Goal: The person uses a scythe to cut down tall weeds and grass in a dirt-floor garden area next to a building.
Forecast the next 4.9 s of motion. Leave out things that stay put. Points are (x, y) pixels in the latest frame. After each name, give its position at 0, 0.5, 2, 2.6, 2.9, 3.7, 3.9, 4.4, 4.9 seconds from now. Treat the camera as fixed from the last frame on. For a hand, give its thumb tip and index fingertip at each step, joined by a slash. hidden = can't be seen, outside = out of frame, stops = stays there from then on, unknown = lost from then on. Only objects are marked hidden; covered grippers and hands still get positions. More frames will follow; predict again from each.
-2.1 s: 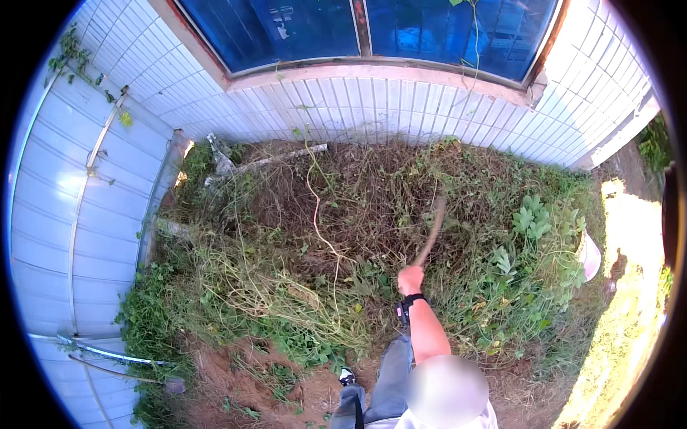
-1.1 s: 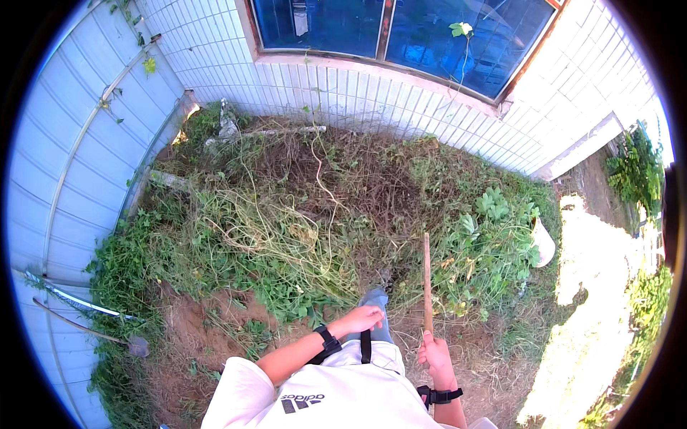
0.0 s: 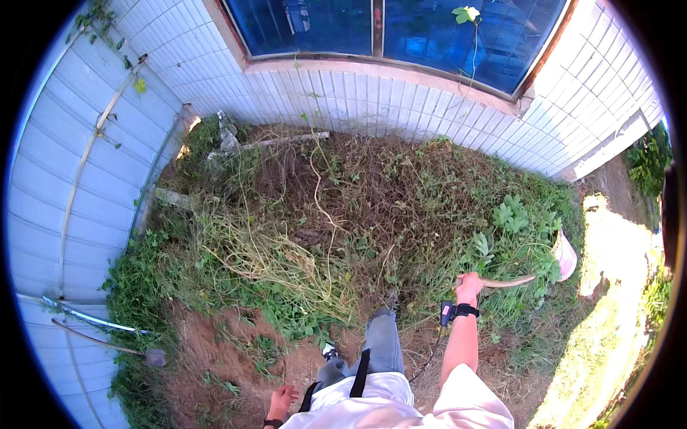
wooden-handled scythe: (501, 283) (375, 243) (385, 271) (350, 317) (333, 349) (443, 284) (475, 273) (493, 188) (436, 190)
left hand: (290, 387)/(293, 387) (312, 396)/(314, 396) (382, 299)/(389, 305) (326, 350)/(326, 362) (297, 390)/(301, 401) (413, 357)/(413, 358) (382, 336)/(387, 341) (298, 407)/(300, 407) (334, 353)/(335, 351)
right hand: (469, 273)/(467, 275) (360, 268)/(360, 275) (376, 315)/(382, 323) (340, 324)/(336, 331) (319, 356)/(313, 364) (422, 311)/(416, 319) (475, 292)/(477, 296) (475, 212)/(476, 217) (474, 284)/(461, 292)

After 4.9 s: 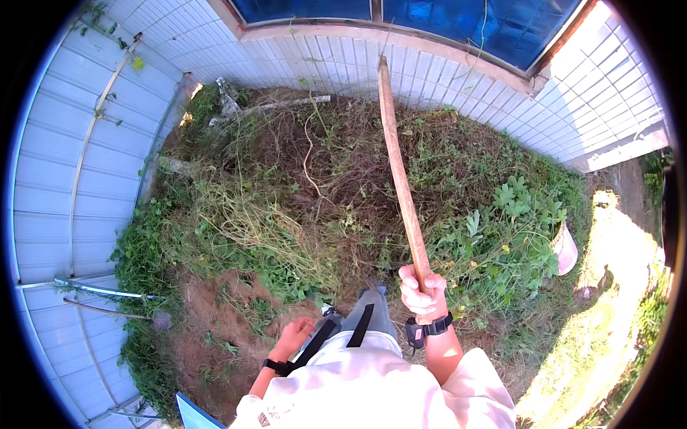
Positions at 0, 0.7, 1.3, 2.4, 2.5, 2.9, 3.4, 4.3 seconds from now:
wooden-handled scythe: (399, 174) (275, 262) (198, 326) (239, 320) (235, 319) (234, 325) (142, 339) (277, 282)
left hand: (309, 325)/(312, 323) (292, 338)/(293, 335) (279, 349)/(282, 343) (269, 368)/(273, 356) (269, 369)/(273, 356) (247, 326)/(256, 321) (282, 374)/(312, 406) (277, 333)/(288, 333)
right hand: (433, 279)/(419, 284) (323, 371)/(324, 363) (259, 411)/(243, 368) (282, 402)/(273, 369) (283, 403)/(273, 369) (274, 399)/(265, 367) (195, 390)/(198, 383) (305, 338)/(312, 346)

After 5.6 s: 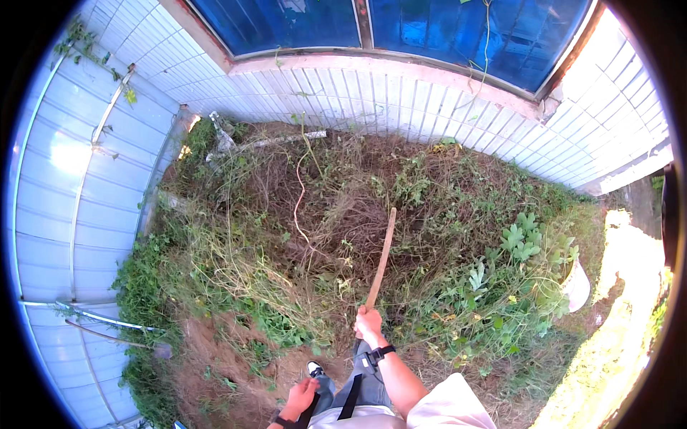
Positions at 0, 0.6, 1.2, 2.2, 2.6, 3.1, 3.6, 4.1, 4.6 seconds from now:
wooden-handled scythe: (382, 264) (378, 370) (271, 412) outside outside outside (236, 368) (168, 318) (229, 323)
left hand: (315, 381)/(317, 383) (390, 376)/(386, 381) (272, 406)/(277, 415) outside outside outside (260, 414)/(263, 409) (221, 391)/(215, 378) (227, 379)/(231, 379)
right hand: (360, 305)/(358, 317) (354, 423)/outside (336, 420)/(336, 424) outside outside (374, 411)/(374, 411) (302, 419)/(307, 416) (236, 406)/(234, 400) (252, 384)/(255, 392)

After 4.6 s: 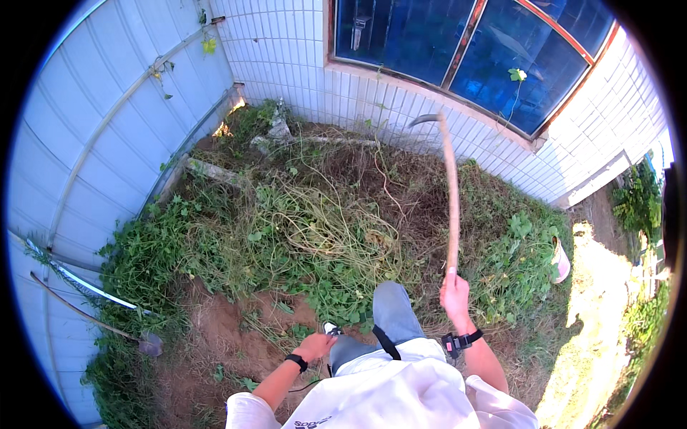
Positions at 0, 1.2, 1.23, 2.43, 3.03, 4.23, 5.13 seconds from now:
wooden-handled scythe: (453, 201) (395, 206) (405, 207) (422, 211) (407, 238) (356, 254) (341, 253)
left hand: (334, 338)/(329, 343) (313, 315)/(319, 320) (316, 313)/(322, 319) (420, 222)/(421, 232) (399, 264)/(398, 273) (330, 293)/(330, 304) (327, 296)/(330, 304)
right hand: (449, 271)/(444, 287) (396, 232)/(396, 239) (397, 232)/(396, 240) (413, 233)/(410, 246) (384, 276)/(381, 285) (338, 270)/(346, 290) (315, 280)/(323, 301)

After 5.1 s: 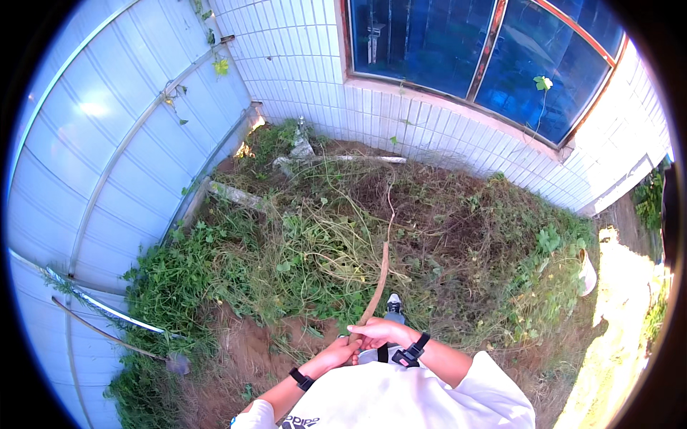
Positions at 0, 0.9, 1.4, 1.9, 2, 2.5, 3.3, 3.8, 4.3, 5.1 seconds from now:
wooden-handled scythe: (376, 297) (430, 244) (480, 220) (455, 89) (419, 114) (377, 232) (393, 317) (403, 292) (393, 303) (410, 295)
left hand: (362, 341)/(364, 347) (389, 306)/(387, 297) (311, 376)/(312, 381) (315, 375)/(318, 376) (316, 377)/(319, 380) (322, 346)/(323, 348) (296, 365)/(298, 366) (294, 364)/(298, 363) (267, 380)/(271, 381) (306, 390)/(307, 388)
right hand: (350, 327)/(358, 344) (429, 278)/(432, 283) (469, 272)/(464, 281) (426, 142)/(431, 147) (402, 158)/(407, 163) (380, 266)/(385, 274) (394, 372)/(403, 376) (405, 334)/(413, 342) (393, 340)/(397, 354) (421, 335)/(427, 342)

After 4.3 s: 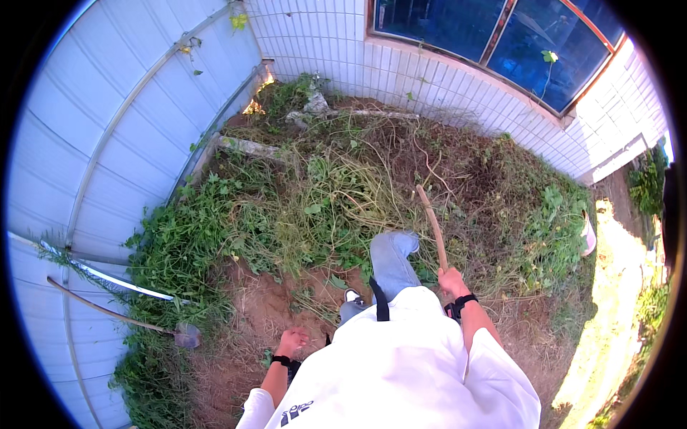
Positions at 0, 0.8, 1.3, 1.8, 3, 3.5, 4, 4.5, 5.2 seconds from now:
wooden-handled scythe: (437, 231) (448, 226) (453, 243) (460, 264) (386, 256) (392, 242) (406, 254) (422, 261) (495, 275)
left hand: (302, 333)/(306, 334) (343, 342)/(343, 339) (360, 329)/(359, 331) (371, 350)/(371, 352) (322, 349)/(325, 351) (312, 339)/(316, 335) (324, 338)/(329, 335) (376, 304)/(379, 307) (515, 291)/(512, 297)
right hand: (440, 268)/(443, 284) (462, 265)/(466, 274) (467, 289)/(469, 297) (478, 318)/(483, 324) (406, 278)/(417, 281) (411, 276)/(423, 282) (429, 289)/(440, 299) (446, 299)/(457, 307) (534, 325)/(543, 330)

